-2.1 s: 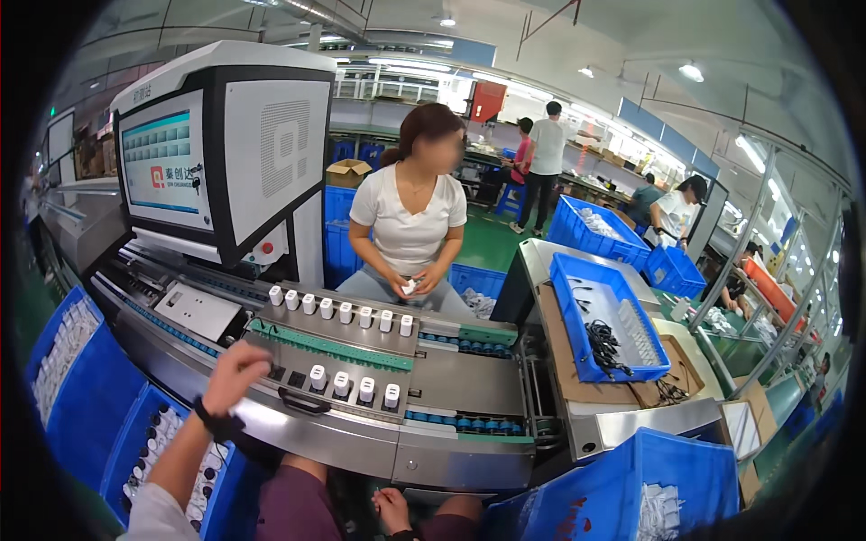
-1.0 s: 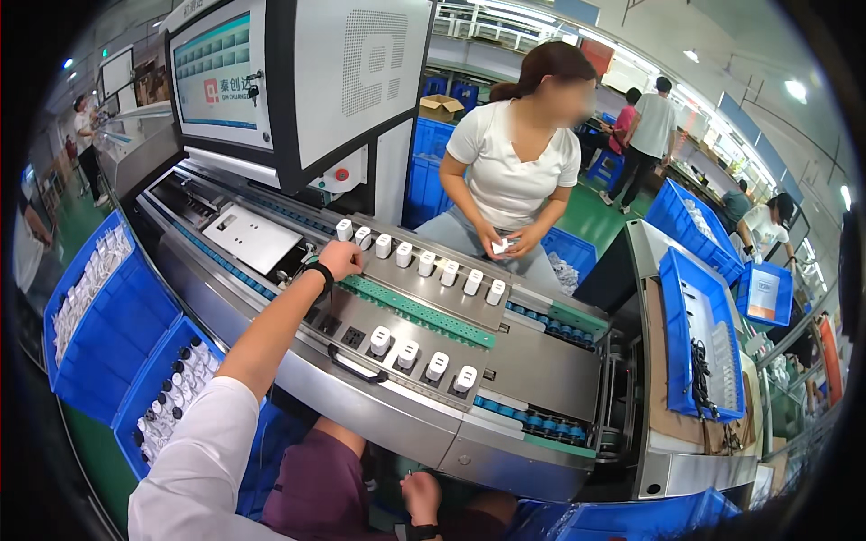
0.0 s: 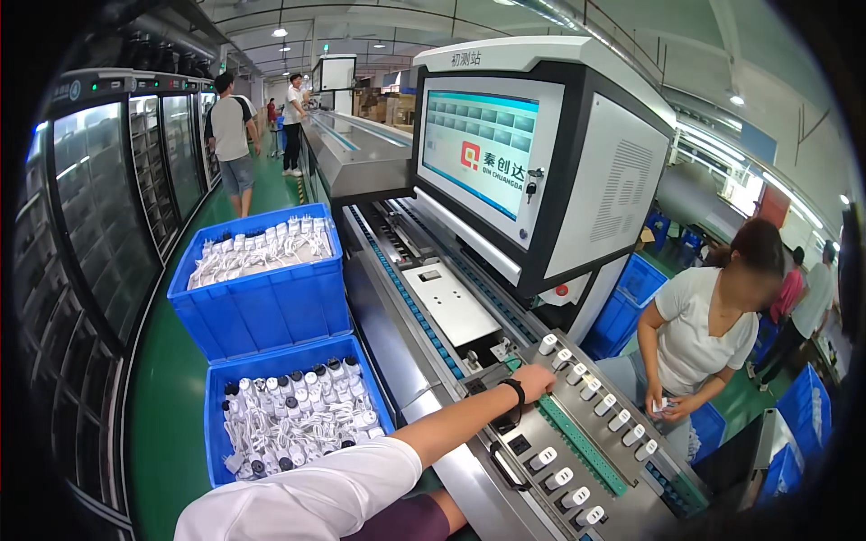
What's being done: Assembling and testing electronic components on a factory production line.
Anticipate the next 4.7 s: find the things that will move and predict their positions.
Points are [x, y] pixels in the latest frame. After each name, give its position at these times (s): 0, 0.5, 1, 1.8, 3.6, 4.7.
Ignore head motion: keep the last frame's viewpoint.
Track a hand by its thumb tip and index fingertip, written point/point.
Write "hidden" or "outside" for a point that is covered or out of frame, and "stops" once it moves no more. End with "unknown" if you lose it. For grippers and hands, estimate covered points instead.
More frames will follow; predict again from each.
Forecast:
short black cable: hidden hidden hidden [437, 532] [439, 534] [461, 422]
left hand: [542, 388]/[545, 388] [551, 406]/[559, 392] outside outside outside [452, 458]/[455, 453]
right hand: outside/[471, 540] outside outside outside unknown

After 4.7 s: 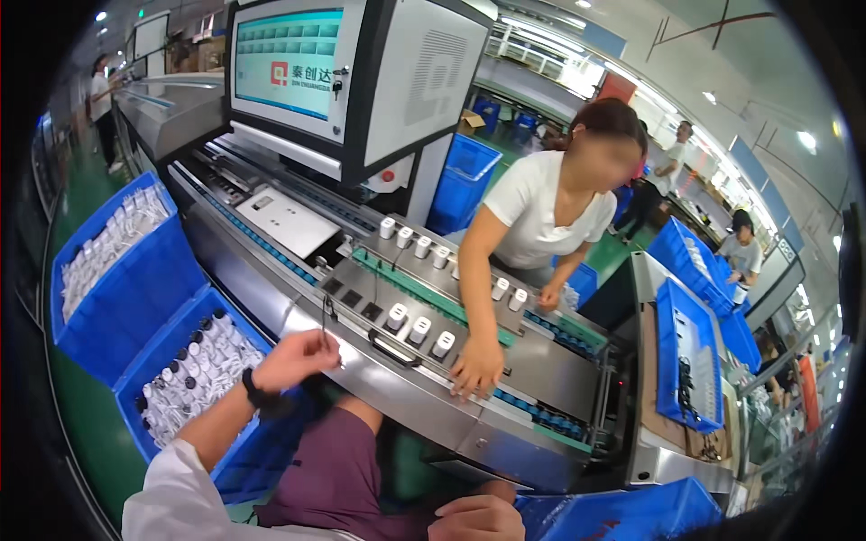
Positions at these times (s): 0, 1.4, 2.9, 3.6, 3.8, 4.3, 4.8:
left hand: [335, 359]/[336, 353] [376, 272]/[380, 255] [386, 338]/[377, 309] [379, 344]/[372, 319] [367, 343]/[360, 313] [366, 338]/[362, 309] [363, 336]/[360, 307]
right hand: outside/[422, 532] [418, 469]/[421, 449] [628, 391]/[622, 397] [646, 316]/[648, 327] [628, 342]/[635, 350] [701, 385]/[702, 392] [678, 391]/[681, 388]

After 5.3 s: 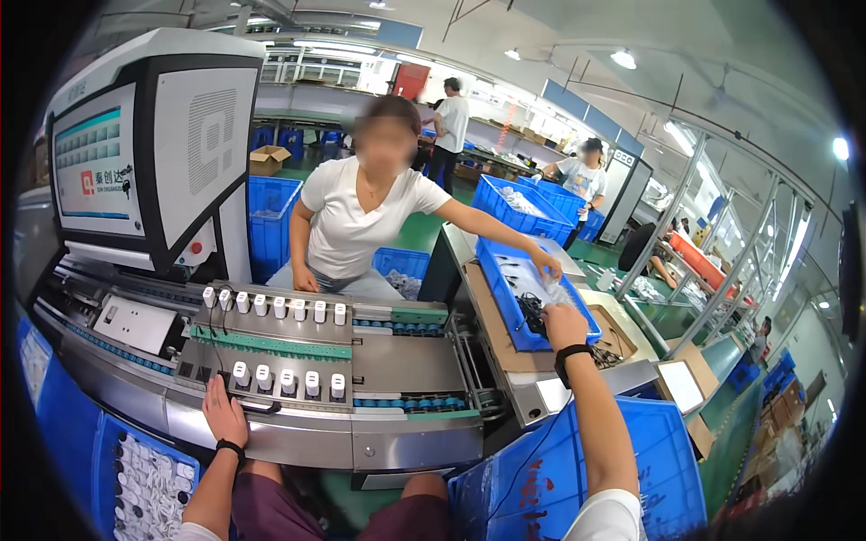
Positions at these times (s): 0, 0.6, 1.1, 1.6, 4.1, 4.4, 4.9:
short black cable: [541, 306] [559, 280] [517, 294] [485, 333] [432, 372] [434, 372] hidden
right hand: [544, 314]/[550, 316] [581, 290]/[582, 296] [526, 295]/[529, 289] [499, 315]/[496, 308] [457, 351]/[459, 350] [457, 351]/[457, 350] unknown

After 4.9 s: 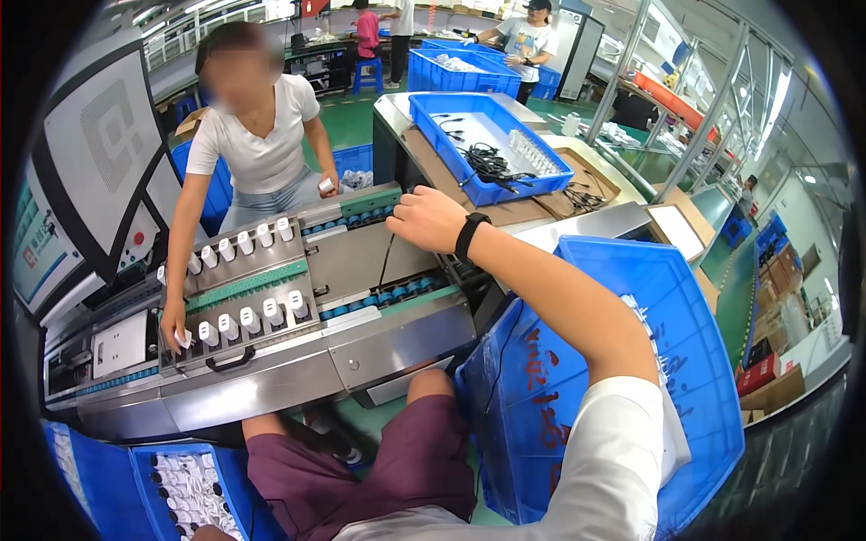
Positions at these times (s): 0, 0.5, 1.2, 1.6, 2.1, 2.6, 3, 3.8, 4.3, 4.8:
short black cable: hidden hidden [391, 265] [388, 263] [388, 265] [384, 265] [372, 280] [278, 234] [287, 238] [293, 242]

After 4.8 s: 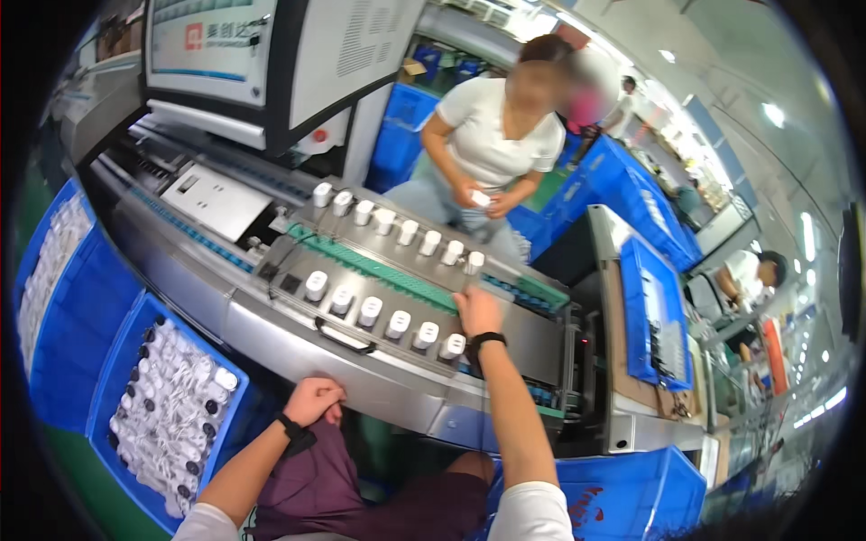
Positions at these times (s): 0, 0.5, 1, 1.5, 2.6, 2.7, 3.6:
short black cable: hidden hidden [646, 334] [674, 331] [428, 356] [419, 330] [417, 325]
left hand: [338, 392]/[343, 402] [328, 387]/[332, 395] [325, 382]/[328, 392] [325, 381]/[328, 392] [337, 390]/[340, 398] stops
right hand: [456, 296]/[465, 298] [607, 304]/[610, 301] [631, 358]/[635, 350] [700, 341]/[700, 335] [458, 333]/[454, 327] [453, 316]/[451, 311] [445, 294]/[443, 293]

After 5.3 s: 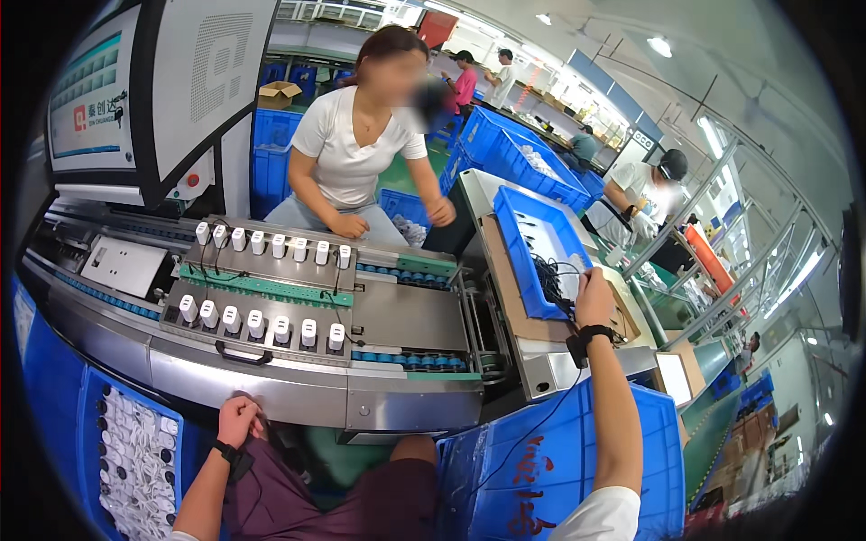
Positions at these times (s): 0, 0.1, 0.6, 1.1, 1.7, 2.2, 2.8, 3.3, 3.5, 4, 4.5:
short black cable: [564, 266] [567, 266] [573, 262] [574, 264] [583, 261] [568, 259] [360, 362] [337, 414] [346, 409] [293, 420] [252, 337]
short black cable: hidden hidden hidden hidden hidden [577, 253] [388, 354] [371, 407] [381, 421] [363, 414] [371, 452]
left hand: [253, 406]/[259, 415] [253, 407]/[259, 416] [254, 407]/[259, 416] [254, 407]/[259, 415] [252, 405]/[258, 415] [252, 405]/[258, 415] [354, 445]/[357, 419] [404, 443]/[413, 436] [390, 456]/[398, 452] [270, 428]/[274, 421] [269, 325]/[266, 319]
right hand: [580, 279]/[585, 279] [587, 272]/[591, 272] [596, 267]/[599, 268] [596, 269]/[599, 270] [617, 266]/[617, 269] [602, 259]/[603, 261] [394, 361]/[394, 354] [366, 417]/[366, 404] [367, 411]/[370, 399] [377, 405]/[381, 398] [385, 454]/[384, 449]

